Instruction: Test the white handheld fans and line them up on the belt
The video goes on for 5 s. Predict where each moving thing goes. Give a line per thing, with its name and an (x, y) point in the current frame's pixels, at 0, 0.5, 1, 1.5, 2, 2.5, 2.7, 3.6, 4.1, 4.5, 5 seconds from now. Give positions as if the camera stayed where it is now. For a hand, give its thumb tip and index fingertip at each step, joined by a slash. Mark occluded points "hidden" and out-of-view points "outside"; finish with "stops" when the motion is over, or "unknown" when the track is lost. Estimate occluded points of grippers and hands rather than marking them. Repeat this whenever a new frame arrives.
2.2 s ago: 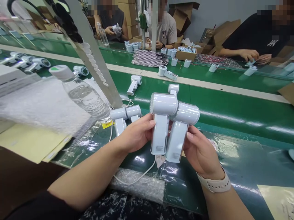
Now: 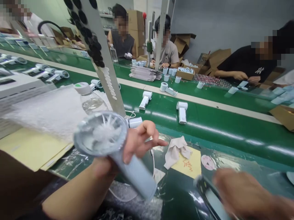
white handheld fan: (117, 153) (127, 136) (133, 137) (156, 138) (164, 139) (282, 167) (282, 165) (265, 169) stops
white handheld fan: (219, 154) (248, 165) (232, 162) (203, 140) (182, 148) outside outside (277, 171) stops
white handheld fan: (146, 100) (146, 100) (146, 100) (146, 100) (146, 100) (146, 100) (146, 100) (140, 96) (87, 137) hidden (116, 127)
white handheld fan: (182, 112) (182, 112) (182, 112) (182, 112) (182, 112) (182, 112) (182, 112) (143, 94) (144, 103) (145, 111) (146, 122)
white charging cable: (126, 200) (126, 200) (126, 200) (126, 200) (126, 200) (126, 200) (126, 200) (126, 200) (126, 200) (131, 198) (133, 201)
left hand: (156, 154)/(153, 145) (160, 149)/(156, 135) (157, 160)/(153, 146) (170, 144)/(169, 143) (170, 153)/(168, 124) (175, 153)/(176, 141) (175, 152)/(176, 143) (165, 143)/(163, 140) (149, 120)/(160, 125) (146, 115)/(156, 123) (119, 113)/(145, 123)

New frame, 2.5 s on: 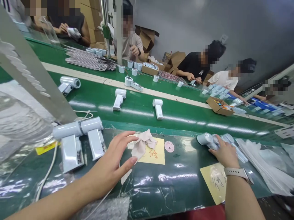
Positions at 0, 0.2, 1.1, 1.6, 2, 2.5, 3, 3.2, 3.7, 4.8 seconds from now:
white handheld fan: (209, 142) (209, 140) (200, 146) stops
white handheld fan: (220, 143) (219, 142) (204, 146) (204, 146) (204, 146) (204, 146) (204, 146) hidden hidden hidden
white handheld fan: (119, 99) (119, 99) (105, 98) (69, 144) hidden hidden hidden hidden hidden hidden
white handheld fan: (158, 108) (158, 108) (126, 98) (120, 103) (111, 109) (85, 130) (78, 132) (81, 128) (70, 130) (78, 129)
white charging cable: (99, 205) (99, 205) (99, 205) (99, 205) outside outside outside outside outside outside
left hand: (136, 154)/(138, 141) (136, 153)/(139, 142) (129, 145)/(126, 143) (108, 123)/(123, 127) (100, 119)/(115, 126) (42, 122)/(97, 129) (48, 129)/(100, 133) (43, 118)/(94, 130) (16, 125)/(87, 135) (22, 128)/(91, 134)
right hand: (210, 146)/(215, 137) (213, 144)/(215, 138) (116, 109)/(123, 105) unknown

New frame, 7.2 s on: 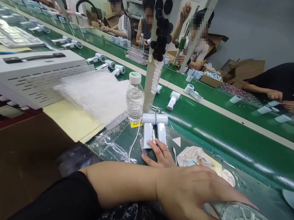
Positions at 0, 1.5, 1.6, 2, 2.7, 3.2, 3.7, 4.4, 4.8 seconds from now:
white handheld fan: hidden hidden (191, 145) (196, 141) (200, 145) (199, 146) (200, 147) (196, 144) (196, 144)
white handheld fan: hidden hidden (213, 143) (211, 141) (215, 146) (218, 146) (217, 141) (214, 152) (213, 152)
small metal blade tool: hidden (209, 148) (219, 143) (215, 158) (210, 152) (209, 152) (207, 154) (213, 159) (209, 157)
right hand: (147, 163)/(142, 160) (205, 146)/(199, 150) (218, 146)/(211, 148) (215, 150)/(208, 159) (213, 155)/(205, 155) (212, 156)/(207, 165) (211, 156)/(202, 160) (211, 157)/(208, 164) (208, 157)/(205, 164)

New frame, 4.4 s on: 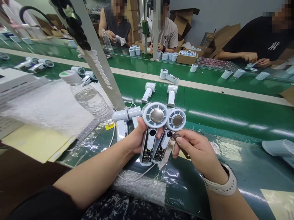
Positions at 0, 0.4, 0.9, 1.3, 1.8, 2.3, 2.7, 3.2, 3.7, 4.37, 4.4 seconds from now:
white handheld fan: (152, 131) (152, 130) (132, 108) (139, 118) (129, 121) (139, 125) (138, 124) (140, 125) (144, 124) (146, 123) (147, 122)
white handheld fan: (170, 133) (170, 133) (147, 106) (146, 113) (119, 110) (137, 107) (139, 106) (139, 105) (142, 113) (147, 118) (147, 117)
white handheld fan: (172, 95) (172, 95) (172, 95) (172, 95) (172, 95) (172, 95) (172, 95) (172, 95) (181, 97) (186, 98) (188, 98)
small metal blade tool: (178, 139) (175, 139) (162, 128) hidden hidden hidden hidden hidden hidden hidden hidden
left hand: (138, 118)/(158, 139) (139, 115)/(159, 138) (114, 96)/(141, 112) (123, 110)/(147, 121) (121, 120)/(146, 126) (134, 130)/(156, 122) (133, 130)/(157, 121) (137, 133)/(158, 122) (139, 113)/(152, 114) (142, 111)/(153, 122) (142, 110)/(152, 121)
right hand: (175, 138)/(174, 146) (174, 139)/(172, 146) (165, 122)/(163, 124) (157, 118)/(157, 117) (151, 115)/(159, 113) (153, 117)/(163, 112) (152, 117)/(163, 112) (153, 118)/(163, 111) (107, 58)/(122, 55) (186, 86)/(187, 89) (189, 90)/(190, 93)

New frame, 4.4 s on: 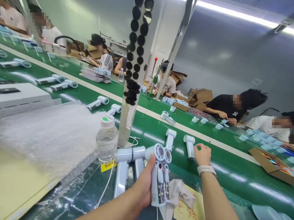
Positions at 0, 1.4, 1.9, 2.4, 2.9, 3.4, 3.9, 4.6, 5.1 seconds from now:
white wiping cloth: (180, 194) (180, 194) (180, 194) (180, 194) (180, 194) (180, 194) (180, 194) (174, 204) (170, 211)
white handheld fan: (157, 171) (168, 184) (171, 178) (173, 174) (173, 187) (155, 154) (153, 163) (159, 171) (160, 167)
white handheld fan: (166, 170) (193, 188) (202, 136) (191, 127) stops
white handheld fan: (190, 146) (196, 188) (196, 188) (196, 188) (198, 184) (167, 153) (168, 160) (170, 161) (172, 163)
white charging cable: (106, 186) (106, 186) (106, 186) (106, 186) (106, 186) outside outside outside outside
left hand: (153, 155)/(164, 172) (169, 181)/(177, 179) unknown
right hand: (191, 140)/(192, 142) (170, 192)/(165, 188) (196, 139)/(198, 137) (201, 142)/(198, 141) (190, 175)/(201, 157) (160, 191)/(156, 188) (163, 203)/(165, 206) (170, 195)/(167, 211) (175, 196)/(171, 207)

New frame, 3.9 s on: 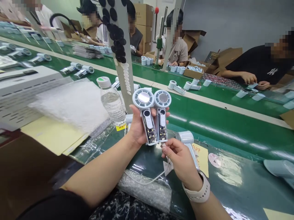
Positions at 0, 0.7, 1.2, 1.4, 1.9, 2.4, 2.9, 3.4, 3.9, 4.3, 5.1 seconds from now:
white wiping cloth: (170, 160) (170, 156) (171, 154) (186, 136) (184, 141) (179, 155) stops
white handheld fan: (146, 113) (151, 118) (152, 116) (161, 125) (172, 142) (159, 124) (165, 114) (168, 117) (169, 119) (166, 117) (170, 122)
white handheld fan: (162, 112) (164, 113) (166, 115) (175, 127) (183, 150) (176, 126) (191, 128) (190, 126) (191, 127) (192, 129) (190, 129)
left hand: (135, 100)/(155, 116) (138, 111)/(159, 122) (141, 102)/(159, 120) (152, 112)/(168, 131) (166, 126)/(180, 150) (148, 111)/(166, 132) (165, 115)/(172, 115) (173, 133)/(174, 122) (173, 134)/(174, 121) (171, 125)/(169, 119) (175, 128)/(176, 125)
right hand: (160, 145)/(163, 148) (166, 139)/(164, 151) (175, 145)/(171, 152) (193, 134)/(189, 134) (192, 134)/(185, 125) (183, 133)/(187, 125) (187, 134)/(185, 128) (185, 134)/(185, 126) (187, 134)/(184, 129) (189, 133)/(186, 131) (189, 131)/(186, 129)

